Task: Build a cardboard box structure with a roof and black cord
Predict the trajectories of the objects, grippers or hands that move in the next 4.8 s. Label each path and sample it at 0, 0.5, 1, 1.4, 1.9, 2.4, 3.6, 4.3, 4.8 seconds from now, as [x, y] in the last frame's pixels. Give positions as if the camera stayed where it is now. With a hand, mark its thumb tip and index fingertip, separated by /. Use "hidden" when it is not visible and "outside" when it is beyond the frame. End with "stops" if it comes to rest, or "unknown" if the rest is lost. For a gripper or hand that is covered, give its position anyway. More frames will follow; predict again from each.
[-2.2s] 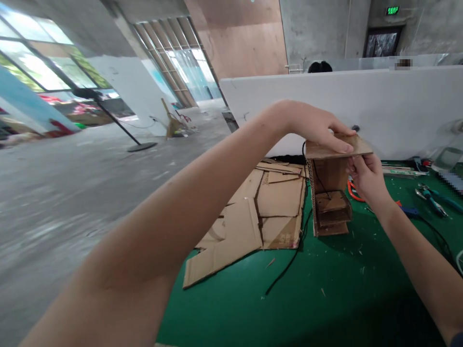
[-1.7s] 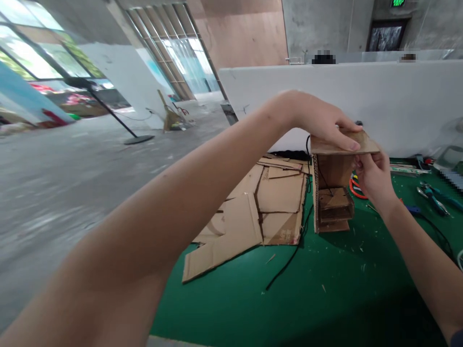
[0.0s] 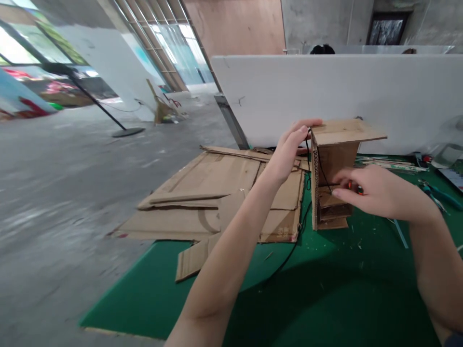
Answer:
black cord: [307, 212] [307, 212] [305, 212] [306, 212] [320, 246] [309, 235] stops
left hand: [307, 128]/[324, 125] [312, 138]/[323, 126] [310, 134]/[313, 112] [312, 142]/[317, 120] outside/[394, 339] unknown
right hand: [335, 193]/[336, 193] [346, 159]/[341, 139] [355, 149]/[336, 136] [357, 148]/[335, 136] [354, 147]/[335, 136] [355, 148]/[335, 137] [324, 168]/[321, 167] [325, 153]/[317, 156] [325, 168]/[319, 169]

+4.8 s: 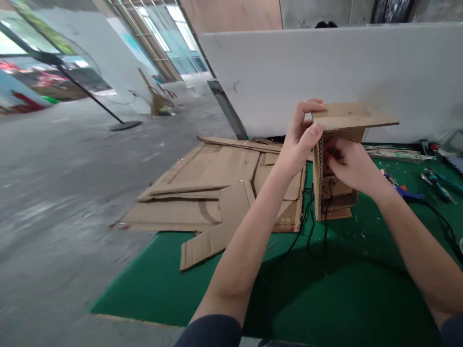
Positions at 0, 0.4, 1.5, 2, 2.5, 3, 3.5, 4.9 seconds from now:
small open cardboard box: [338, 192] [338, 191] [337, 190] [340, 169] [347, 147] [348, 147] [348, 151] [349, 152]
black cord: [311, 227] [311, 227] [311, 227] [311, 227] [311, 227] [311, 227] [311, 227] [319, 219]
left hand: [314, 125]/[324, 112] [314, 123]/[324, 111] [311, 128]/[324, 110] [314, 125]/[325, 111] [331, 149]/[336, 115] [336, 153]/[340, 115] [336, 151]/[339, 114] [327, 148]/[341, 115]
right hand: [327, 155]/[321, 157] [338, 196]/[330, 183] [343, 186]/[335, 187] [353, 165]/[345, 167] [358, 146]/[351, 135] [361, 147]/[358, 128] [342, 198]/[337, 192] [332, 197]/[324, 197]

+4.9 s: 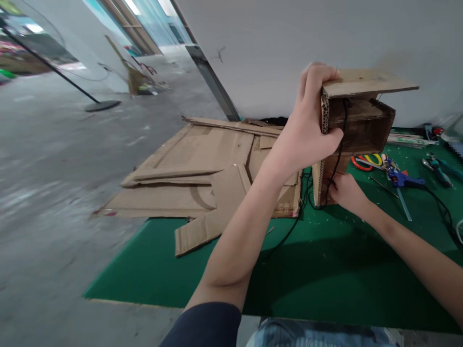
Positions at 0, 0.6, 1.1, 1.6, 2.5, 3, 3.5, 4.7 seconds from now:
right hand: [331, 183]/[323, 183] [329, 181]/[323, 182] [329, 183]/[322, 185] [329, 186]/[325, 187] [329, 195]/[327, 195] [330, 193]/[328, 193] [329, 192]/[329, 192] [329, 195]/[325, 199]

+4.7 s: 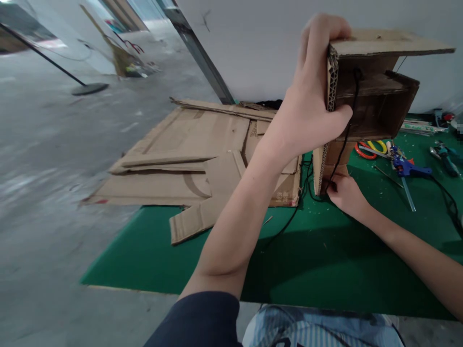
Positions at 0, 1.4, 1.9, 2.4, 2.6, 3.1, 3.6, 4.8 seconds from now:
left hand: [327, 104]/[358, 44] [334, 101]/[357, 46] [327, 108]/[362, 46] [331, 101]/[358, 50] [331, 106]/[359, 48] [325, 106]/[353, 45] [329, 104]/[356, 44] [337, 99]/[360, 47]
right hand: [329, 184]/[325, 188] [326, 182]/[318, 180] unknown

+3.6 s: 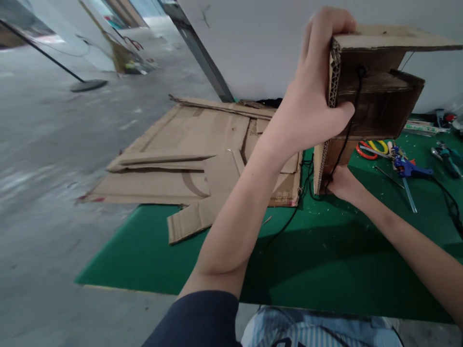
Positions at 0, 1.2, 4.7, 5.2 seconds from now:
left hand: [331, 101]/[360, 40] [340, 97]/[365, 42] [339, 103]/[375, 33] [339, 100]/[373, 33]

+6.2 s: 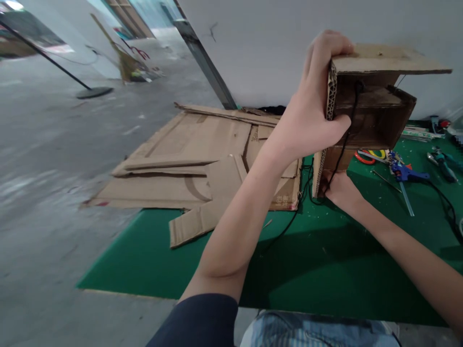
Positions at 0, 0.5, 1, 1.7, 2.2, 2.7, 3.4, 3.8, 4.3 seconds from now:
small open cardboard box: [373, 118] [371, 117] [371, 117] [372, 116] [353, 117] [358, 122] [362, 123] [359, 120] [363, 122]
left hand: [336, 110]/[360, 60] [337, 109]/[360, 62] [338, 109]/[360, 58] [335, 110]/[357, 56] [329, 103]/[349, 52] [337, 107]/[364, 47] [332, 112]/[361, 56] [333, 108]/[354, 53] [340, 103]/[360, 53]
right hand: [326, 186]/[321, 185] [327, 188]/[322, 188] [329, 185]/[324, 186] [338, 188]/[339, 193] [346, 195]/[345, 191] [345, 192]/[343, 196] stops

